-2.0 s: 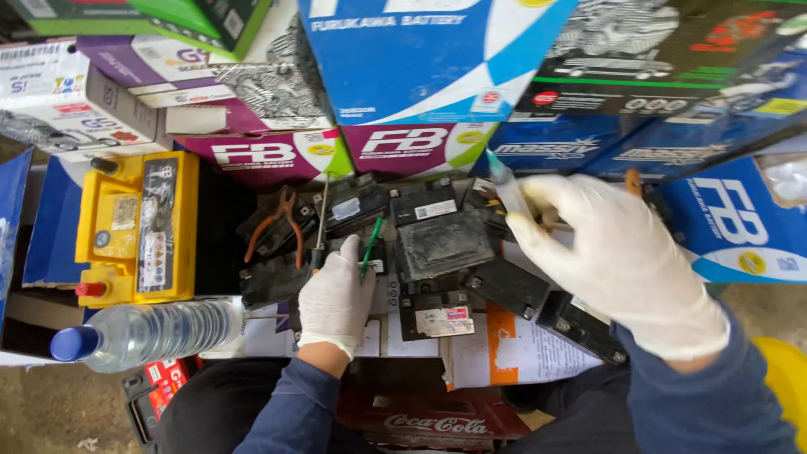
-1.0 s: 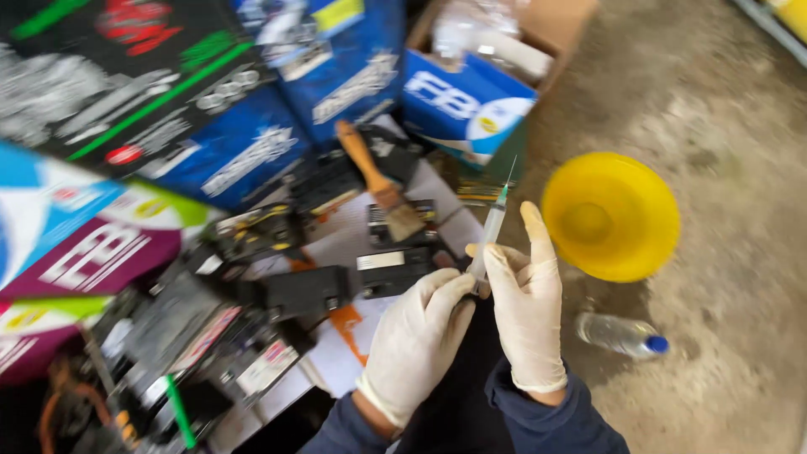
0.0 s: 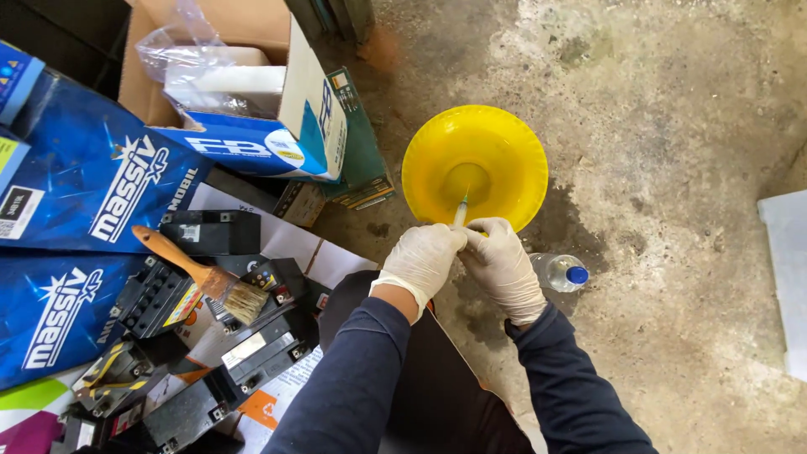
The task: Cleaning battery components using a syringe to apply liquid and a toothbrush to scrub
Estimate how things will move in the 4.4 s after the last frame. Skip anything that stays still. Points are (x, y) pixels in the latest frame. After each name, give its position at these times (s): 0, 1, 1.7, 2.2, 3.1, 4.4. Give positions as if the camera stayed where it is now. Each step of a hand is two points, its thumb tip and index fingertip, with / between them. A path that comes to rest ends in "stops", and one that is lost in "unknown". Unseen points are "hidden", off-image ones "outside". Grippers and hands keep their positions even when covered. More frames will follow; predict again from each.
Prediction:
clear syringe with needle: (459, 219) (457, 211) (458, 206) (447, 209) outside outside
left hand: (453, 238)/(452, 247) (455, 230)/(457, 220) (444, 232)/(454, 218) (433, 259)/(433, 234) outside outside
right hand: (461, 249)/(458, 235) (460, 236)/(455, 225) (457, 236)/(451, 222) (453, 244)/(447, 216) outside outside

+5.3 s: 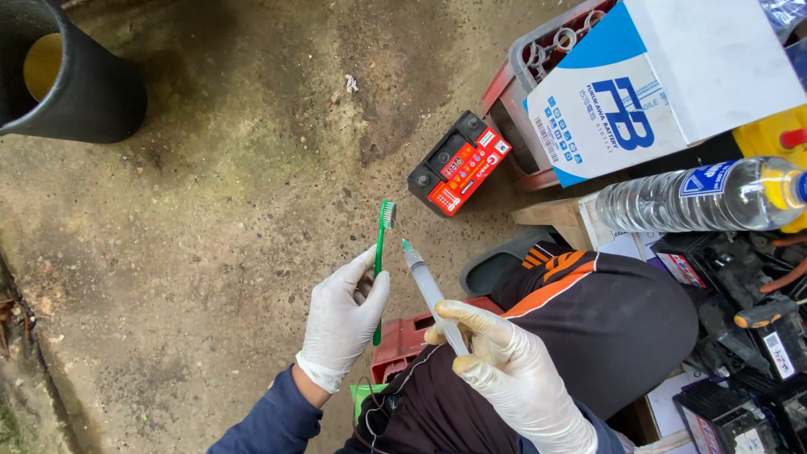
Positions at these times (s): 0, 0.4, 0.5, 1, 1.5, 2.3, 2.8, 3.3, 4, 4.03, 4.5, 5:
clear syringe with needle: (431, 293) (427, 296) (432, 285) (434, 283) (436, 279) (427, 285) (449, 280) (493, 267) (461, 341) (461, 339) (464, 291) (451, 269)
green toothbrush: (380, 267) (380, 266) (378, 264) (375, 263) (376, 263) (379, 263) (385, 266) (399, 274) (407, 270) (407, 270) (406, 271) (394, 268)
left hand: (383, 277)/(386, 243) (383, 278)/(383, 245) (383, 277)/(382, 245) (381, 275)/(379, 247) (383, 274)/(379, 247) (386, 272)/(386, 245) (392, 273)/(400, 260) (405, 278)/(423, 259) (412, 276)/(432, 257) (413, 276)/(433, 258) (411, 275)/(431, 260) (398, 262)/(420, 254)
right hand: (462, 366)/(440, 308) (450, 365)/(433, 310) (448, 353)/(436, 302) (440, 342)/(435, 296) (435, 339)/(433, 293) (432, 337)/(428, 290) (455, 350)/(452, 297) (478, 346)/(484, 301) (478, 427)/(464, 399) (479, 425)/(461, 393) (467, 389)/(468, 330) (445, 339)/(444, 291)

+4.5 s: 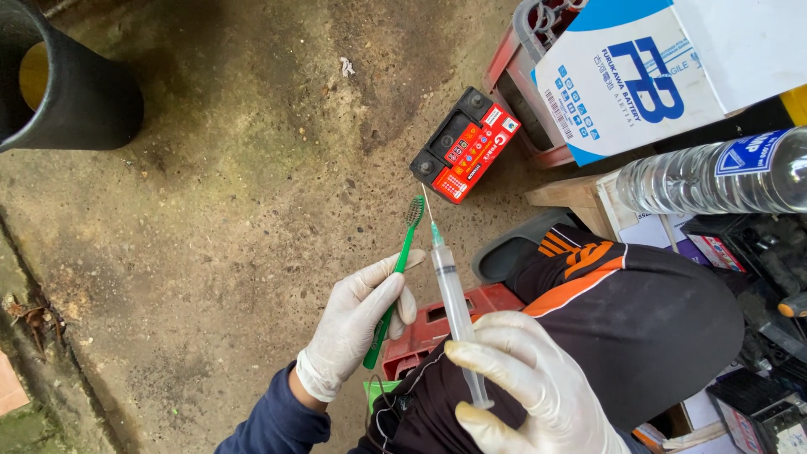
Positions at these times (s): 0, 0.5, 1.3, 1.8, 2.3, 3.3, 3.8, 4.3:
clear syringe with needle: (454, 300) (442, 272) (446, 357) (449, 344) (449, 342) (445, 339) (442, 338) (432, 338)
green toothbrush: (398, 272) (386, 269) (387, 274) (389, 274) (391, 274) (389, 270) (373, 261) (374, 263)
left hand: (402, 277)/(426, 257) (389, 263)/(414, 251) (390, 285)/(412, 253) (393, 287)/(413, 252) (397, 286)/(416, 254) (393, 279)/(409, 248) (379, 271)/(392, 237) (381, 274)/(391, 237)
right hand: (460, 411)/(459, 345) (438, 351)/(434, 298) (456, 441)/(448, 436) (454, 436)/(444, 415) (453, 433)/(443, 414) (450, 432)/(442, 417) (446, 431)/(439, 416) (439, 429)/(426, 404)

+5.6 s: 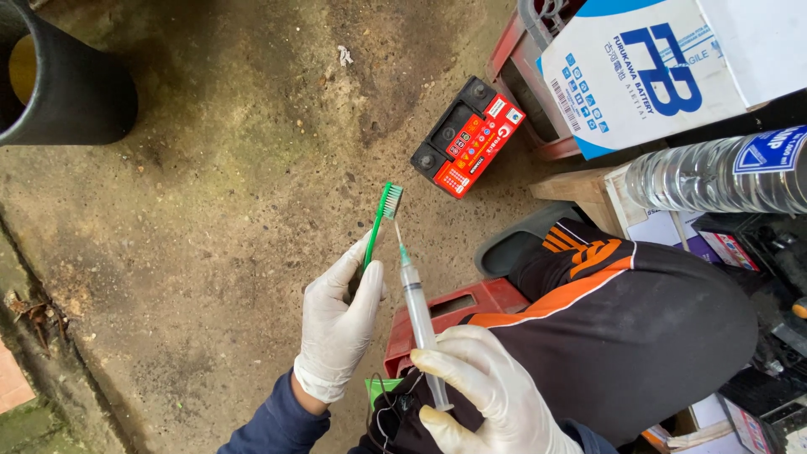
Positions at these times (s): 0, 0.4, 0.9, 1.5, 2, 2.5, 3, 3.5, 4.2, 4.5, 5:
clear syringe with needle: (420, 318) (432, 310) (431, 294) (425, 297) (429, 290) (441, 276) (426, 269) (425, 285) (469, 258) (424, 279) (450, 241)
green toothbrush: (368, 257) (364, 256) (366, 251) (367, 249) (367, 250) (376, 256) (405, 264) (433, 261) (429, 261) (433, 261) (360, 244)
left hand: (377, 269)/(377, 231) (374, 267)/(375, 231) (375, 265)/(374, 231) (376, 263)/(376, 229) (376, 261)/(375, 227) (380, 257)/(398, 253) (408, 253)/(435, 245) (434, 257)/(466, 244) (428, 254)/(459, 250) (432, 258)/(460, 249) (366, 243)/(378, 232)
right hand: (422, 413)/(422, 355) (428, 414)/(431, 353) (426, 384)/(429, 329) (421, 373)/(420, 320) (422, 360)/(423, 308) (431, 335)/(430, 288) (414, 348)/(415, 302) (418, 354)/(419, 306) (451, 330)/(457, 281) (418, 357)/(420, 306) (422, 287)/(428, 244)

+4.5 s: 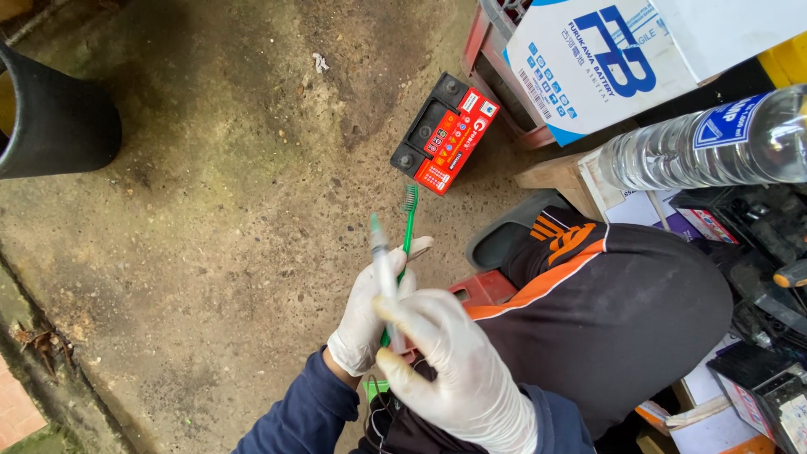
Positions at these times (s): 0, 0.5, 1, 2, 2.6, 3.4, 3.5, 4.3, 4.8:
clear syringe with needle: (385, 275) (414, 236) (368, 254) (408, 239) (408, 241) (465, 246) (465, 246) (427, 263) (427, 262)
green toothbrush: (405, 257) (337, 247) (292, 222) (320, 216) (313, 216) (336, 229) (342, 229) (364, 242) (364, 241)
left hand: (402, 254)/(432, 244) (343, 245)/(356, 234) (302, 223)/(308, 205) (347, 205)/(337, 188) (330, 209)/(306, 178) (337, 236)/(348, 216) (343, 236)/(353, 217) (365, 250)/(374, 233) (363, 250)/(372, 232)
right hand: (383, 351)/(380, 302) (389, 283)/(393, 241) (376, 340)/(368, 292) (436, 285)/(420, 246) (432, 287)/(418, 248) (499, 293)/(483, 248) (500, 293)/(482, 248) (452, 313)/(437, 267) (450, 312)/(437, 270)

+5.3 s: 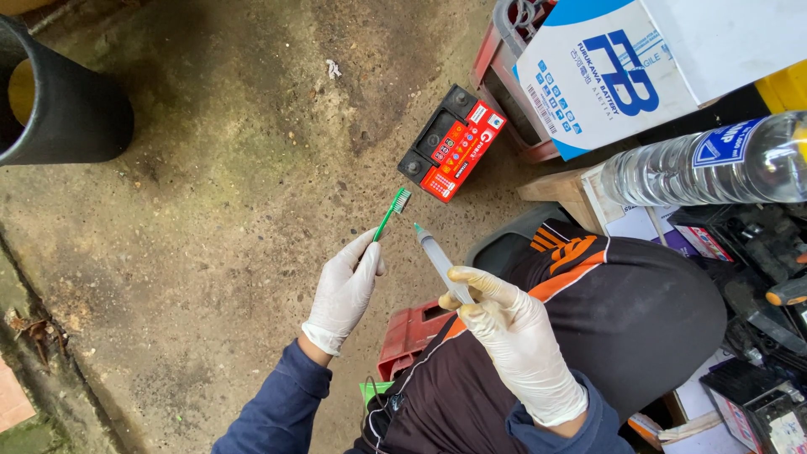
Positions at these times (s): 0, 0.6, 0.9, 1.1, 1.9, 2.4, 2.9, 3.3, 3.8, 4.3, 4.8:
clear syringe with needle: (441, 265) (440, 261) (439, 259) (440, 258) (440, 260) (442, 259) (479, 245) (742, 326) outside outside outside
green toothbrush: (376, 240) (374, 239) (378, 240) (379, 242) (382, 241) (384, 241) (405, 223) (610, 283) outside outside outside
left hand: (376, 248)/(385, 231) (374, 248)/(383, 232) (378, 249)/(387, 235) (378, 248)/(390, 237) (381, 249)/(395, 240) (382, 249)/(397, 240) (405, 230)/(420, 229) (623, 280)/(637, 277) outside outside outside
right hand: (462, 310)/(452, 274) (458, 306)/(450, 272) (458, 299)/(451, 270) (456, 296)/(449, 269) (454, 296)/(447, 271) (456, 297)/(449, 271) (517, 296)/(503, 262) (725, 417)/(748, 380) outside outside outside

